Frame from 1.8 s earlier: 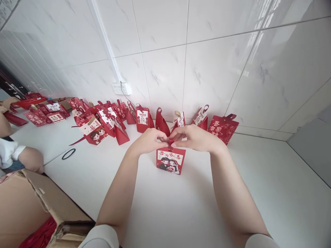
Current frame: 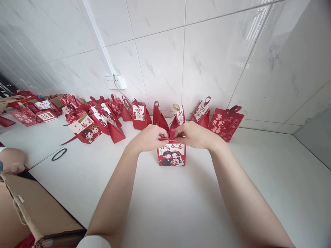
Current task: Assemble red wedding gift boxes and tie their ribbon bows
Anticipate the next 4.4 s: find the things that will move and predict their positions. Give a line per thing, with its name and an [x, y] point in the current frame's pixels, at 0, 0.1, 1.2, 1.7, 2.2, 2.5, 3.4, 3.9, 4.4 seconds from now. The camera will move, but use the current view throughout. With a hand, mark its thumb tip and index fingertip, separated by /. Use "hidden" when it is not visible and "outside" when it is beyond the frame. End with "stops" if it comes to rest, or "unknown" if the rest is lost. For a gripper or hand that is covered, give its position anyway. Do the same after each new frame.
red gift box with cartoon bride and groom: [172, 154] [172, 154] [172, 155] [171, 155] [169, 155] [169, 155] [169, 141] [172, 144] [168, 149]
left hand: [168, 141]/[167, 144] [168, 142]/[167, 144] [169, 147]/[168, 145] [166, 141]/[164, 144] [166, 143]/[165, 141] [167, 144]/[165, 144] [162, 119]/[160, 123] [163, 117]/[161, 124] [167, 136]/[167, 137]
right hand: [179, 140]/[178, 144] [179, 140]/[177, 144] [177, 143]/[178, 146] [175, 140]/[178, 144] [172, 139]/[177, 142] [170, 137]/[176, 140] [174, 122]/[167, 117] [173, 120]/[167, 121] [171, 131]/[170, 127]

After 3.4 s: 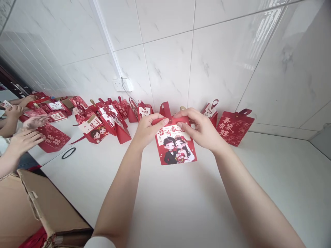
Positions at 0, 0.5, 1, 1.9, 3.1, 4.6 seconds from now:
red gift box with cartoon bride and groom: [176, 143] [178, 147] [173, 151] [175, 155] [171, 150] [172, 154]
left hand: [170, 120]/[168, 125] [171, 119]/[169, 125] [174, 138]/[174, 139] [179, 143]/[171, 145] [170, 137]/[168, 140] [175, 141]/[167, 142]
right hand: [182, 123]/[175, 119] [182, 122]/[176, 123] [179, 133]/[177, 129] [176, 138]/[179, 138] [178, 137]/[174, 140] [180, 140]/[176, 141]

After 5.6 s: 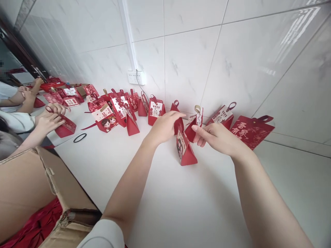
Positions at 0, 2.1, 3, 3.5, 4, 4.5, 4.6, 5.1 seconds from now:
red gift box with cartoon bride and groom: [185, 148] hidden [193, 149] [193, 151] [191, 150] [189, 145] stops
right hand: [194, 130]/[200, 144] [239, 175]/[262, 193] [220, 125]/[209, 120] [204, 136]/[195, 136] [205, 138]/[195, 135] [202, 135]/[189, 130] [201, 135]/[189, 129] [199, 139]/[190, 127]

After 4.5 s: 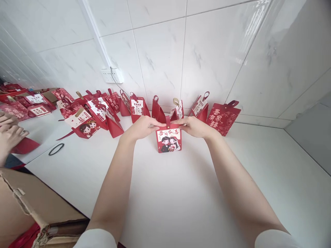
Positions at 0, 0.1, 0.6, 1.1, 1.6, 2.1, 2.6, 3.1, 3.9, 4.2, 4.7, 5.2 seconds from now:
left hand: [160, 128]/[167, 125] [160, 128]/[166, 123] [156, 130]/[158, 123] [157, 129]/[160, 127] [157, 125]/[161, 118] [157, 127]/[162, 120] [163, 128]/[167, 126] [162, 129]/[166, 124] [161, 128]/[162, 126] [162, 128]/[163, 127] [167, 139]/[167, 118] [170, 139]/[168, 109]
right hand: [181, 127]/[168, 125] [180, 127]/[168, 124] [178, 132]/[169, 122] [179, 130]/[169, 121] [180, 126]/[172, 119] [179, 128]/[175, 123] [176, 124]/[173, 122] [172, 123]/[173, 126] [181, 117]/[183, 123] [182, 116]/[182, 118] [171, 118]/[169, 117] [170, 149]/[171, 112]

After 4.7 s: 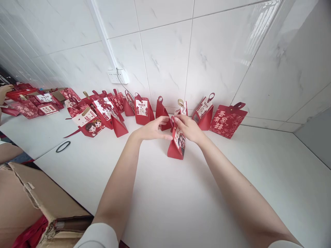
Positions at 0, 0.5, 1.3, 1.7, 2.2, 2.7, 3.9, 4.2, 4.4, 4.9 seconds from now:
red gift box with cartoon bride and groom: [177, 143] [175, 141] [163, 138] [166, 140] [173, 139] [175, 143] [181, 146] [180, 145] [182, 154] [166, 130]
left hand: [172, 139]/[172, 118] [174, 139]/[173, 109] [156, 126]/[157, 116] [159, 125]/[161, 123] [165, 123]/[165, 127] [165, 131]/[167, 133] [175, 130]/[175, 129] [169, 137]/[170, 136] [166, 141]/[171, 146] [160, 141]/[155, 133]
right hand: [176, 118]/[174, 117] [174, 149]/[176, 112] [181, 130]/[179, 121] [180, 132]/[174, 129] [187, 126]/[178, 126] [182, 135]/[177, 121] [184, 129]/[187, 132] [189, 136]/[189, 135] [190, 139]/[191, 142] [182, 134]/[184, 139]

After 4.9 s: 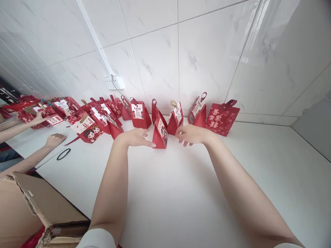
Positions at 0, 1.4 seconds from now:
red gift box with cartoon bride and groom: [160, 132] [167, 145]
left hand: [154, 144]/[151, 136] [164, 155]/[160, 162]
right hand: [175, 136]/[177, 140] [175, 155]/[177, 157]

